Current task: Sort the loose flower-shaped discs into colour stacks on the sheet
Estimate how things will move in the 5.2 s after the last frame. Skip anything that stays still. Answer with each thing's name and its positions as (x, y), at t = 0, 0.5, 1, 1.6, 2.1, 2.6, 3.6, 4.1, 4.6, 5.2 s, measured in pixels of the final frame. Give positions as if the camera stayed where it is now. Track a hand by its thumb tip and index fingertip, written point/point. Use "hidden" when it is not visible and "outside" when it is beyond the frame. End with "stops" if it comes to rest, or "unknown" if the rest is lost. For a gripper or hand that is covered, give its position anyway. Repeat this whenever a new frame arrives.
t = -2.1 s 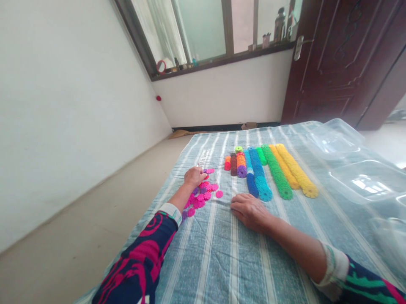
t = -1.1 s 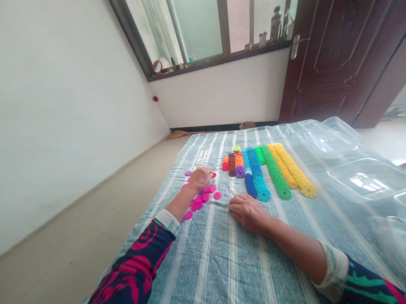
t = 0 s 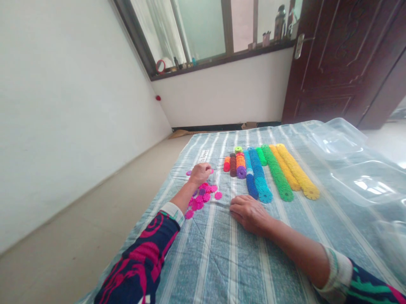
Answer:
red flower-shaped disc: hidden hidden (196, 174) (220, 170) (226, 168) (226, 168) (226, 169) (226, 169) hidden hidden
red flower-shaped disc: hidden (198, 184) (198, 184) (198, 184) (198, 184) (198, 184) (198, 184) (198, 181) (226, 168) (226, 167)
left hand: (209, 171)/(211, 172) (196, 174)/(195, 176) (196, 174)/(195, 177) (217, 168)/(218, 172) (222, 168)/(224, 170) (223, 171)/(224, 170) (196, 188)/(200, 188) (198, 181)/(199, 182) (222, 168)/(225, 169) (225, 172)/(224, 171)

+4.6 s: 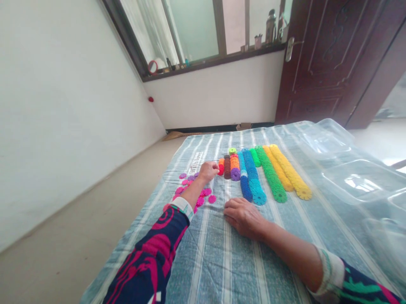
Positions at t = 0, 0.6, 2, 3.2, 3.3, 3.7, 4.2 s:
red flower-shaped disc: hidden hidden (197, 194) (211, 178) (217, 175) (221, 171) (221, 173)
left hand: (217, 171)/(219, 172) (220, 175)/(219, 173) (200, 190)/(199, 191) (210, 178)/(211, 179) (214, 175)/(216, 176) (219, 172)/(221, 172) (206, 181)/(207, 183)

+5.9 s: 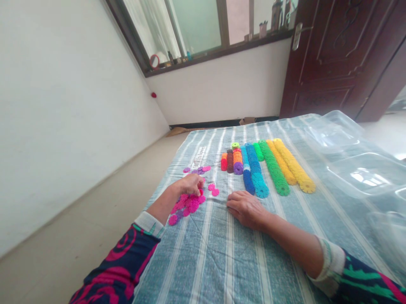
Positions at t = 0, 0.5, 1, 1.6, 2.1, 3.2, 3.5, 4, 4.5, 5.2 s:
red flower-shaped disc: (201, 192) (202, 188) (207, 178) (224, 166) stops
left hand: (197, 196)/(199, 192) (202, 191)/(201, 191) (207, 181)/(209, 183) (222, 169)/(225, 170) (225, 167)/(228, 169) (222, 170)/(222, 169) (223, 168)/(223, 169) (222, 169)/(222, 169) (206, 175)/(206, 177) (201, 186)/(198, 188)

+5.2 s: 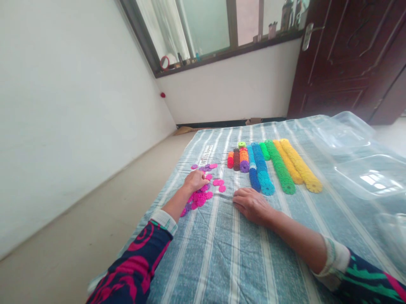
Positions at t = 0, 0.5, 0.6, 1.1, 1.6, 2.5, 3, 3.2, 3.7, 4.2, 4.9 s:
red flower-shaped disc: hidden (210, 170) (222, 167) (229, 164) (229, 163) (230, 165) (230, 165) (230, 165) (230, 165) hidden hidden
red flower-shaped disc: hidden hidden hidden hidden hidden hidden hidden (199, 176) (223, 167) (230, 163) (231, 164)
left hand: (207, 182)/(205, 184) (207, 171)/(207, 172) (219, 167)/(220, 169) (227, 165)/(226, 164) (228, 167)/(227, 166) (199, 178)/(202, 175) (203, 173)/(198, 175) (200, 176)/(197, 177) (220, 167)/(221, 169) (227, 165)/(228, 165) (226, 165)/(224, 166)

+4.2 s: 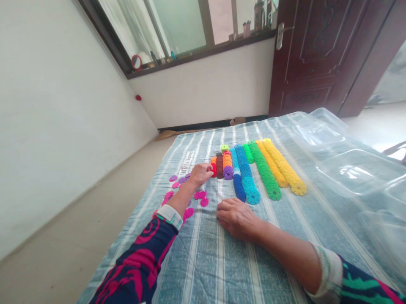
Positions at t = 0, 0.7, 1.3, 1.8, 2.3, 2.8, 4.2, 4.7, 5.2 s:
left hand: (211, 173)/(212, 173) (209, 174)/(208, 176) (180, 192)/(177, 195) (183, 198)/(182, 200) (179, 199)/(180, 201) (175, 203)/(178, 202) (172, 214)/(175, 209) stops

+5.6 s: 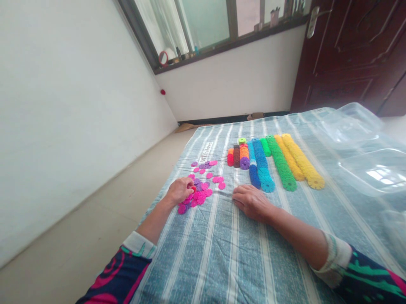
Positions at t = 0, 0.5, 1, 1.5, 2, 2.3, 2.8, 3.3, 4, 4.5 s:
red flower-shaped disc: (193, 188) (192, 188) (194, 181) (223, 167) (235, 163) (234, 164) (235, 165) (235, 165) (235, 165) (226, 164)
left hand: (192, 190)/(193, 190) (192, 192)/(192, 191) (194, 180)/(192, 182) (221, 167)/(222, 168) (233, 162)/(236, 163) (233, 164)/(234, 163) (234, 167)/(233, 166) (234, 166)/(233, 167) (233, 166)/(233, 168) (223, 165)/(222, 166)

